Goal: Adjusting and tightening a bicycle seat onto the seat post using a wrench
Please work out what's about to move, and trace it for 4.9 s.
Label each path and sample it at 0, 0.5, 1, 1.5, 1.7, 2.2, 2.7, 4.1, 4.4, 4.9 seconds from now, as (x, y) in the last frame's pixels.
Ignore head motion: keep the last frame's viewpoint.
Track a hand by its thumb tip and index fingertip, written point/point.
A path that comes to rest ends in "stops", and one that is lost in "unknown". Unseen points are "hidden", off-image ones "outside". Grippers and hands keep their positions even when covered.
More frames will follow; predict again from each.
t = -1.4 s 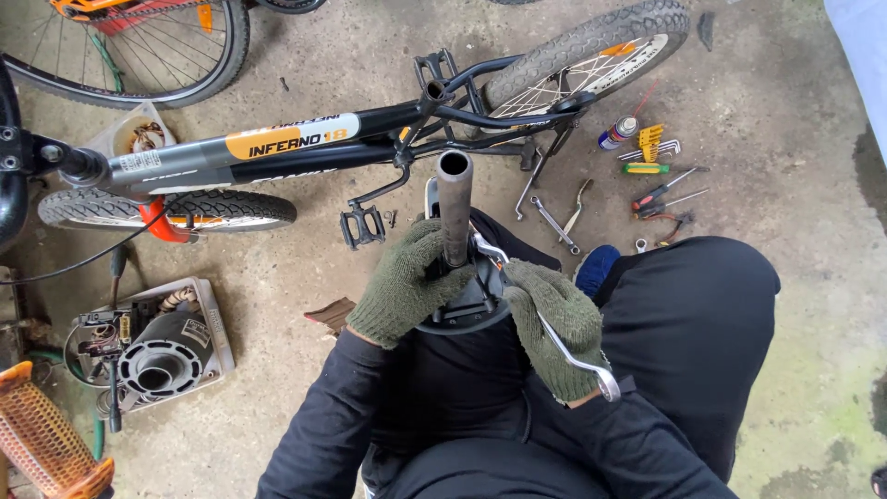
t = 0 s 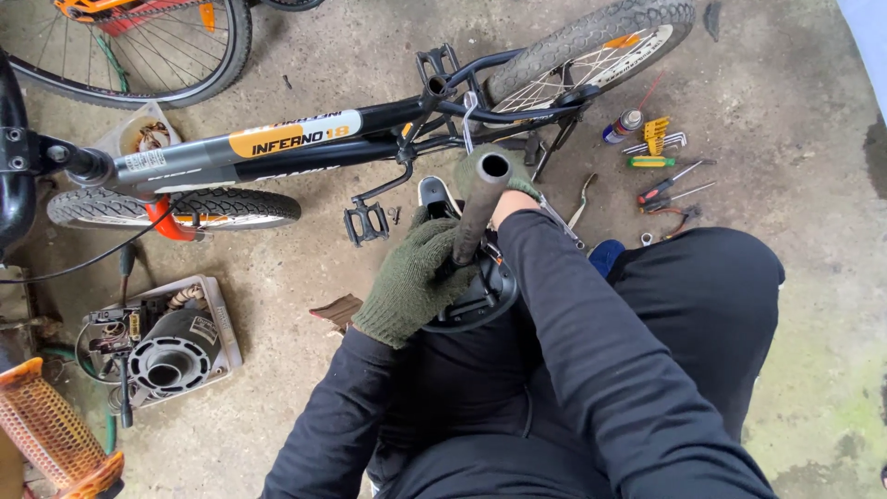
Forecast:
silver offset ring wrench: (474, 164) (503, 154) (558, 163) (567, 329) (551, 328) (543, 324) (526, 325) (513, 170) (502, 194) (494, 180)
left hand: (470, 278)/(473, 239) (476, 285)/(483, 246) (471, 280)/(469, 250) (470, 278)/(472, 239) (472, 277)/(470, 245) (484, 281)/(470, 257) (477, 261)/(474, 242) (486, 281)/(495, 254) (485, 283)/(487, 266) (485, 271)/(494, 246)
right hand: (444, 146)/(460, 172) (484, 166)/(494, 179) (525, 146)/(520, 155) (520, 294)/(526, 272) (528, 304)/(518, 269) (516, 298)/(508, 283) (518, 345)/(515, 295) (511, 83)/(515, 89) (497, 138)/(509, 151) (482, 146)/(483, 156)

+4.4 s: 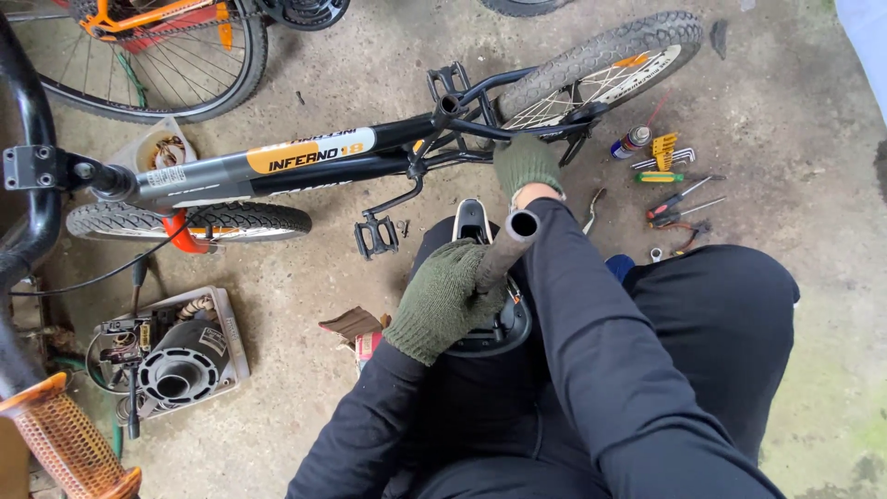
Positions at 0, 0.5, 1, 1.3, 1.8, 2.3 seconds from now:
silver offset ring wrench: (510, 202) (502, 189) (534, 205) (559, 213) (568, 335) (558, 339)
left hand: (497, 293)/(499, 276) (497, 281)/(506, 256) (494, 288)/(487, 263) (474, 282)/(482, 253) (483, 295)/(482, 248) (485, 284)/(477, 246)
right hand: (505, 147)/(516, 160) (491, 156)/(492, 165) (529, 170)/(533, 181) (561, 160)/(549, 177) (552, 352)/(522, 341) (533, 337)/(517, 350)

